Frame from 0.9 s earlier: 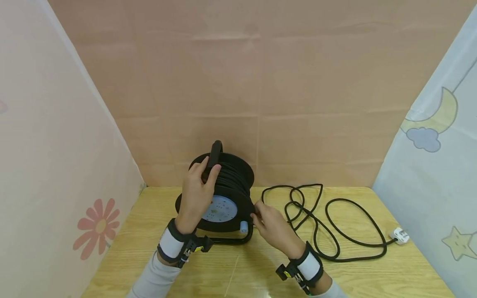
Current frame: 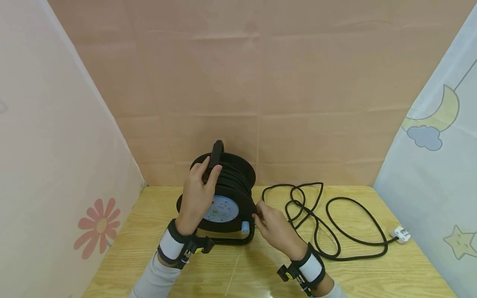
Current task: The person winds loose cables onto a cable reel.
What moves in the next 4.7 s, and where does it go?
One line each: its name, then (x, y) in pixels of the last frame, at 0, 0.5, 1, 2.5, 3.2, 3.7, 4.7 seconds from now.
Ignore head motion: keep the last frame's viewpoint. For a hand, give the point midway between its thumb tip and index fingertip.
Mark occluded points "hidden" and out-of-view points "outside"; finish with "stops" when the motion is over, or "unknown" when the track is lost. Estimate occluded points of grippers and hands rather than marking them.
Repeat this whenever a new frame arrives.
left hand: (217, 163) (205, 175) (241, 224) (251, 235) (240, 238) (234, 239) (221, 237)
right hand: (257, 218) (264, 220) (265, 227) (279, 213) (278, 210) (284, 202) (290, 197)

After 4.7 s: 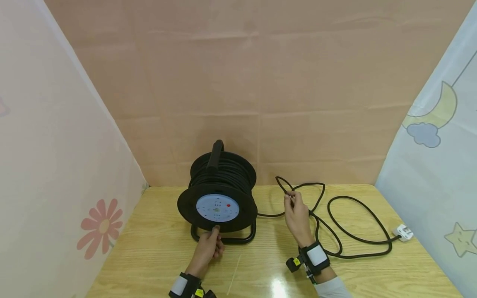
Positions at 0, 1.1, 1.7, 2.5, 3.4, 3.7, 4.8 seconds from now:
black power cable with white plug: (315, 216) (321, 220) (325, 223) (327, 222) (329, 222) (327, 220) (324, 219)
left hand: (222, 237) (202, 230) (194, 224) (189, 218) (188, 208) (190, 205) (204, 197)
right hand: (291, 195) (301, 191) (304, 189) (298, 190) (293, 200) (291, 196) (281, 204)

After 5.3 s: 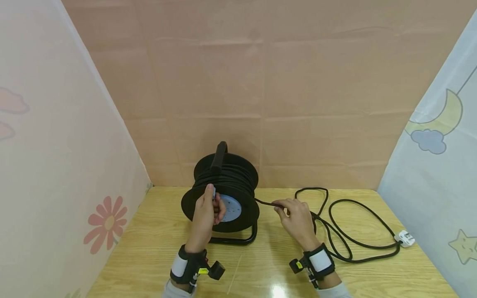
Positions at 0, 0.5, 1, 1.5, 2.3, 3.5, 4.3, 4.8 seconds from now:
left hand: (217, 194) (229, 196) (242, 199) (252, 205) (258, 211) (262, 223) (259, 229) (259, 230)
right hand: (278, 209) (274, 211) (283, 211) (290, 220) (300, 227) (299, 241) (292, 230) (289, 230)

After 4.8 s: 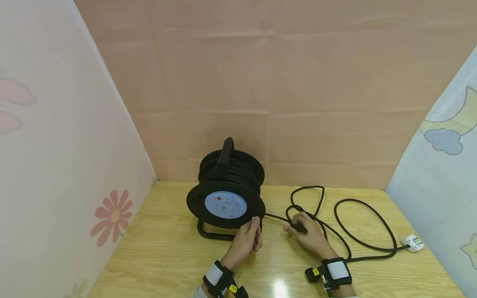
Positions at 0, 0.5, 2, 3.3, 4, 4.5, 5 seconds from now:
right hand: (293, 229) (293, 223) (299, 211) (299, 210) (292, 209) (286, 211) (289, 207)

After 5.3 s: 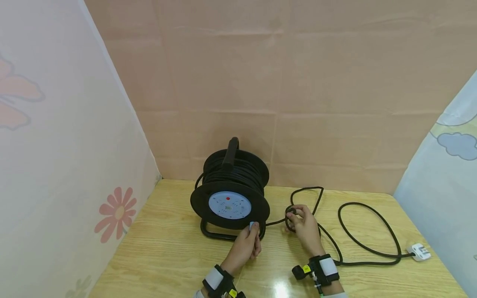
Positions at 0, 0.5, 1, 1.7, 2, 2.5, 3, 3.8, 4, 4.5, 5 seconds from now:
left hand: (262, 235) (262, 235) (262, 235) (262, 235) (262, 235) (262, 235) (257, 236) (245, 236) (243, 236) (236, 235) (228, 234)
right hand: (295, 211) (294, 214) (294, 213) (294, 208) (299, 209) (294, 207) (303, 204) (295, 211) (294, 211) (287, 215) (283, 220)

